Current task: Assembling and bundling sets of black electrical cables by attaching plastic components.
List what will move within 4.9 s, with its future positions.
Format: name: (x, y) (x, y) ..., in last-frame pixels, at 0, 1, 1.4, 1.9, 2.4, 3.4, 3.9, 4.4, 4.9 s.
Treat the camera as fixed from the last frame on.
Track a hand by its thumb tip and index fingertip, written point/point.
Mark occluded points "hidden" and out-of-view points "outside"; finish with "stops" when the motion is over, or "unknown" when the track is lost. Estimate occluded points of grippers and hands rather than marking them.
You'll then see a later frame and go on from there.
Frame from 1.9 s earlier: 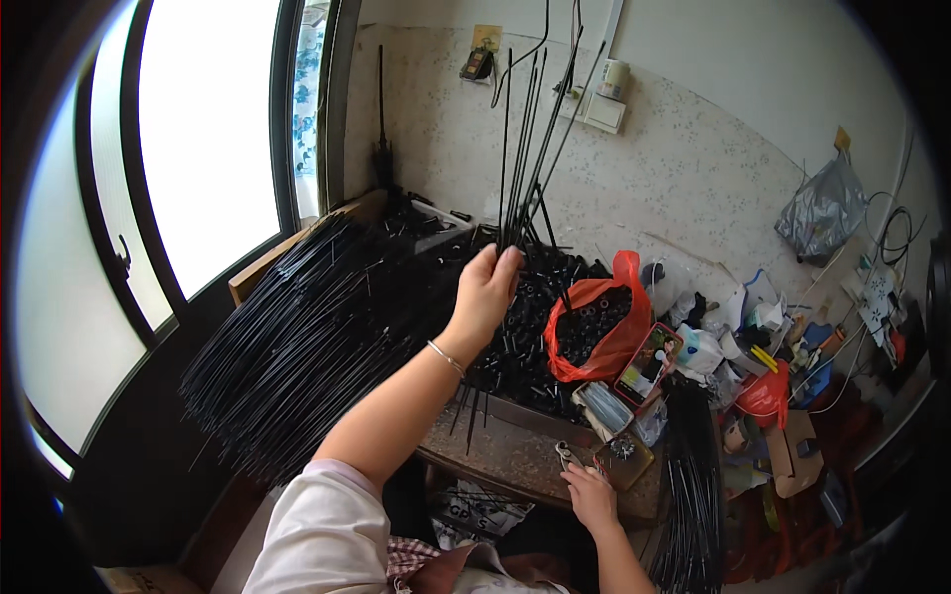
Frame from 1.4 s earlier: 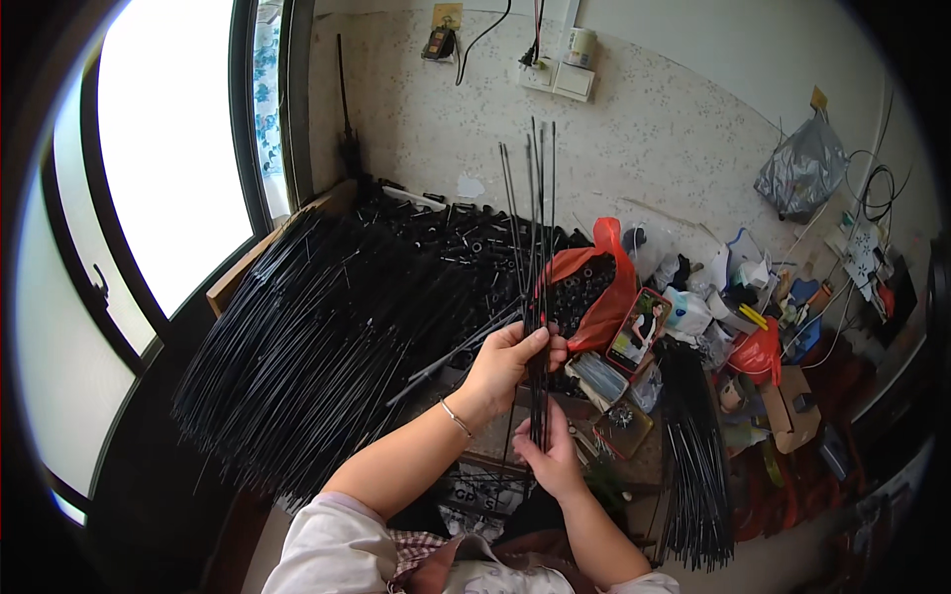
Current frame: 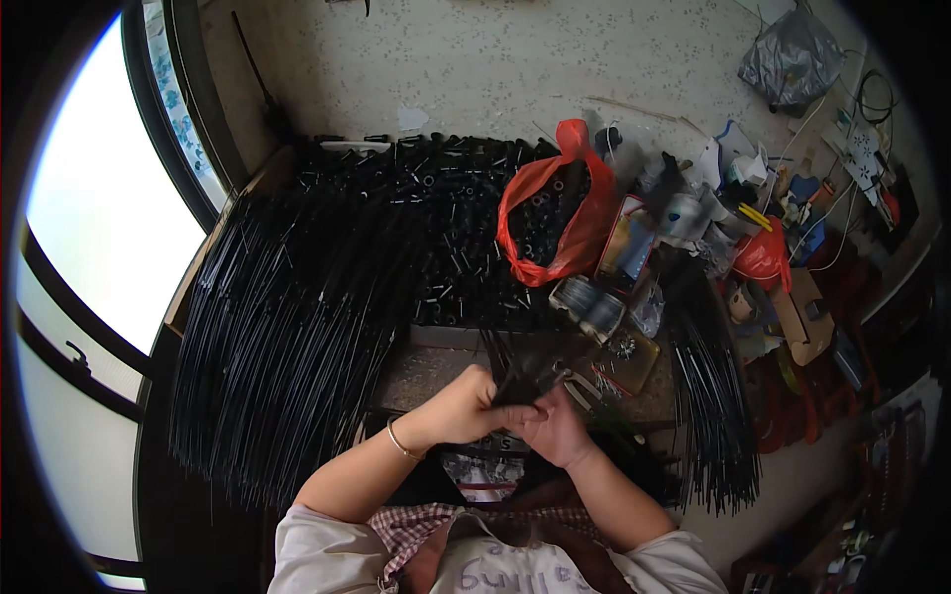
bundle of thin black rods: (516, 389) (502, 428) (509, 424) (492, 401) (495, 390) (495, 374) (491, 368) (496, 372) (500, 377)
left hand: (536, 432)/(551, 422) (509, 470)/(534, 461) (526, 475)/(549, 456) (516, 454)/(530, 436) (527, 454)/(540, 440) (529, 420)/(543, 403) (543, 399)/(548, 385) (556, 408)/(558, 394) (564, 425)/(564, 401)
right hand: (559, 394)/(514, 399) (534, 344)/(507, 358) (547, 368)/(538, 371) (517, 447)/(507, 413) (580, 316)/(577, 318) (593, 330)/(595, 328) (580, 405)/(566, 388) (593, 411)/(579, 392) (582, 412)/(562, 395)

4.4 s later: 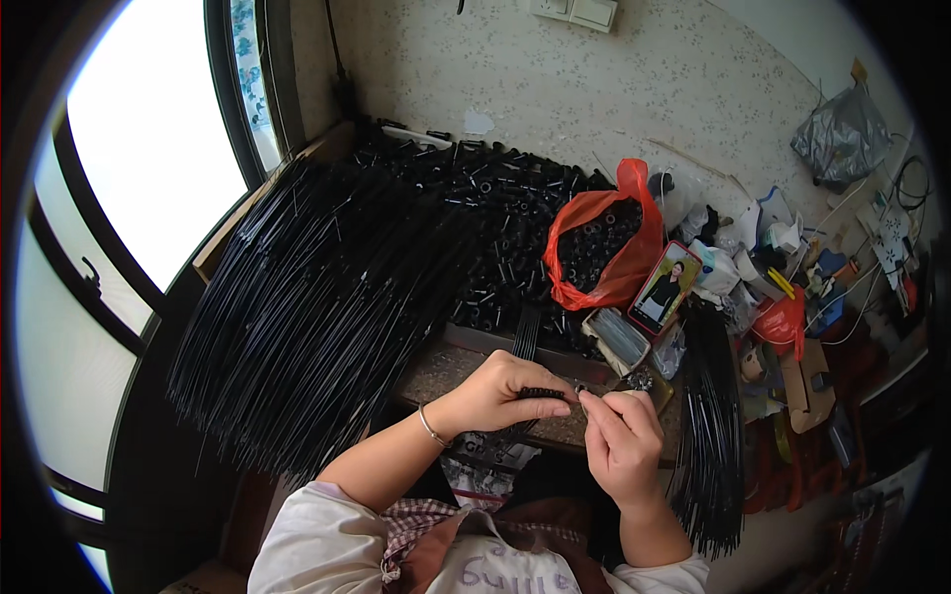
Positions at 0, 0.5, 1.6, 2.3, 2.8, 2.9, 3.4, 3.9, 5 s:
bundle of thin black rods: (523, 379) (525, 384) (490, 437) (484, 451) (484, 456) (486, 456) (488, 453) (492, 456) (493, 448)
short thin metal wire: (575, 391) (565, 397) hidden (525, 359) (529, 366) (531, 366) (524, 358) (542, 366) (535, 361)
left hand: (574, 424)/(578, 411) (577, 441)/(581, 419) (491, 465)/(522, 416) (481, 486)/(512, 448) (479, 493)/(511, 453) (481, 493)/(511, 451) (482, 486)/(516, 446) (486, 492)/(521, 444) (483, 501)/(517, 452)
right hand: (606, 433)/(599, 412) (595, 433)/(583, 412) (489, 523)/(472, 513) (559, 379)/(558, 375) (563, 392)/(558, 386) (562, 389)/(557, 384) (554, 380)/(552, 377) (579, 386)/(571, 380) (570, 379)/(566, 374)

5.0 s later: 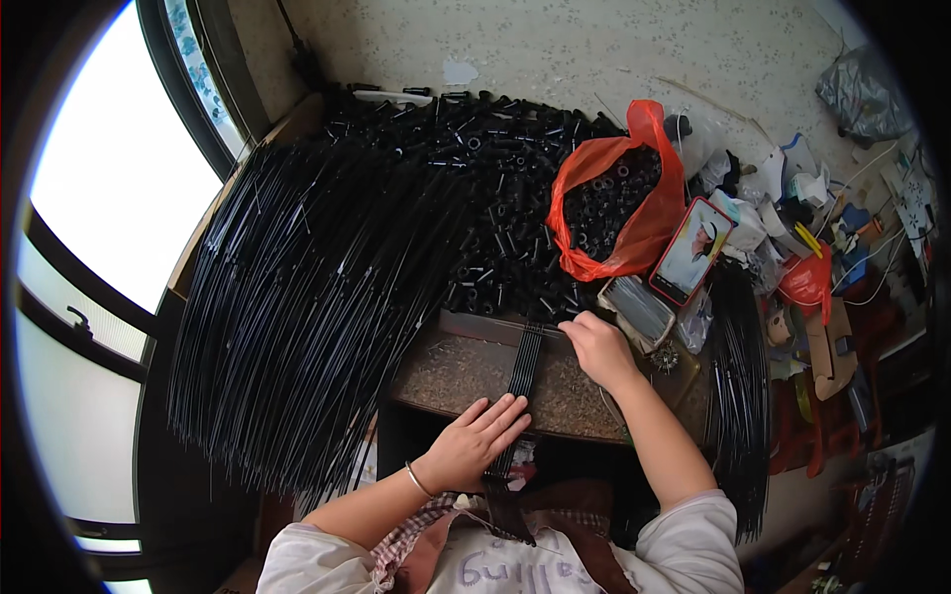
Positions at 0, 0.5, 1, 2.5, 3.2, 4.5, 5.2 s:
bundle of thin black rods: (510, 426) (511, 432) (516, 431) (524, 377) (612, 378) (530, 470) (524, 484)
short thin metal wire: (547, 328) (543, 333) (540, 331) hidden hidden (562, 409) (552, 400)
left hand: (503, 482)/(535, 430) (499, 478)/(536, 433) (508, 476)/(540, 432) (541, 403)/(545, 393) (576, 457)/(586, 379) (561, 336)/(565, 321) (523, 388)/(516, 380)
right hand: (587, 347)/(582, 341) (579, 355)/(571, 349) (574, 344)/(575, 342) (630, 472)/(600, 438) (615, 393)/(597, 381) (564, 427)/(555, 424) (571, 421)/(563, 417)

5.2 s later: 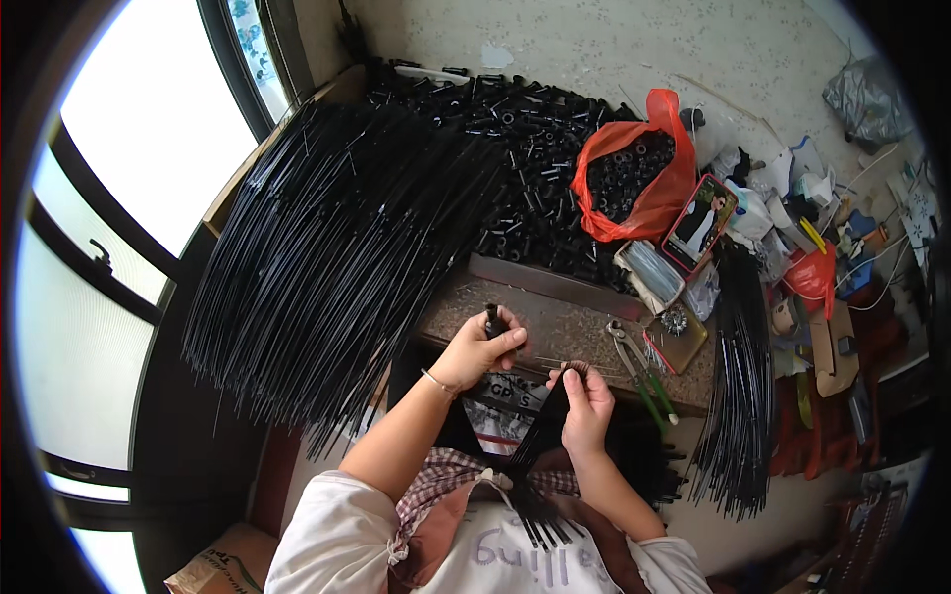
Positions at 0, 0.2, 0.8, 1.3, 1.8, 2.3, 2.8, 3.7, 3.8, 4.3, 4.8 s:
bundle of thin black rods: (532, 445) (529, 451) (519, 468) (517, 470) (518, 465) (520, 462) (516, 467) (513, 463) (512, 469) (520, 456) (517, 469)
short thin metal wire: (565, 362) (563, 370) (556, 375) (554, 381) (550, 379) (547, 377) (538, 380) (517, 382) (515, 396) (541, 373) (532, 384)
short black plastic hub: hidden hidden (531, 370) (534, 368) (534, 368) (533, 369) (526, 371) (514, 377) (505, 398) (540, 371) (530, 382)
long black plastic sleeve: (495, 322) (515, 347) (488, 360) (493, 352) (489, 354) (482, 359) (493, 364) (481, 362) (480, 370) (543, 332) (535, 340)
left hand: (537, 350)/(531, 343) (556, 374)/(549, 373) (528, 395)/(540, 379) (531, 393)/(534, 379) (530, 390)/(534, 375) (528, 393)/(534, 374) (532, 401)/(534, 383) (514, 404)/(514, 392) (510, 411)/(512, 399) (561, 351)/(569, 340) (548, 373)/(554, 346)
right hand: (582, 385)/(574, 381) (577, 392)/(569, 388) (567, 400)/(569, 393) (558, 405)/(570, 394) (553, 403)/(564, 393) (550, 400)/(560, 392) (549, 397)/(549, 392) (536, 404)/(515, 401) (531, 412)/(512, 409) (550, 402)/(548, 407) (544, 408)/(537, 410)

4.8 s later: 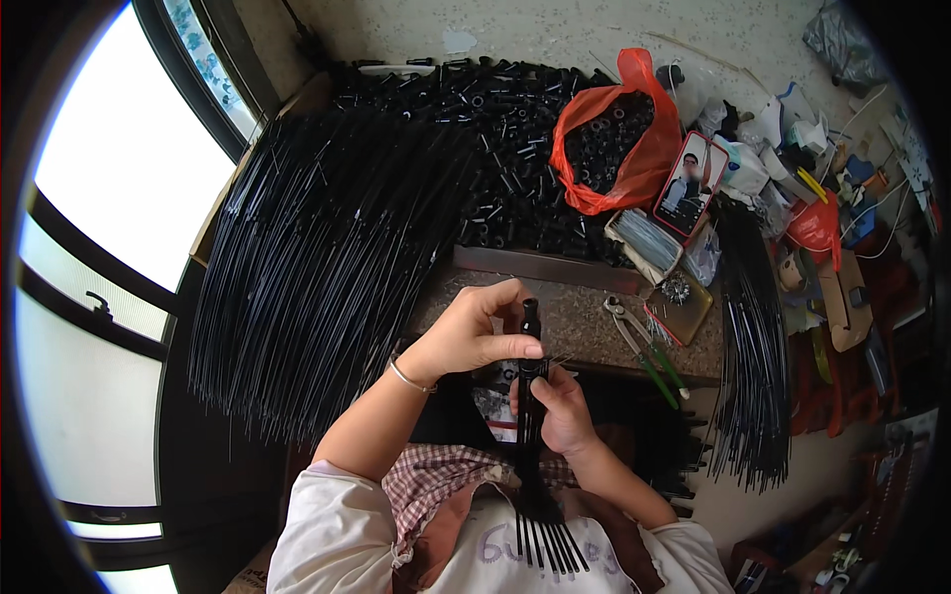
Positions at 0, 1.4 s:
short black plastic hub: (533, 368) (559, 373)
long black plastic sleeve: (530, 325) (566, 346)
left hand: (548, 358)/(552, 329) (568, 405)/(569, 369)
right hand: (550, 393)/(544, 395) (578, 397)/(564, 384)

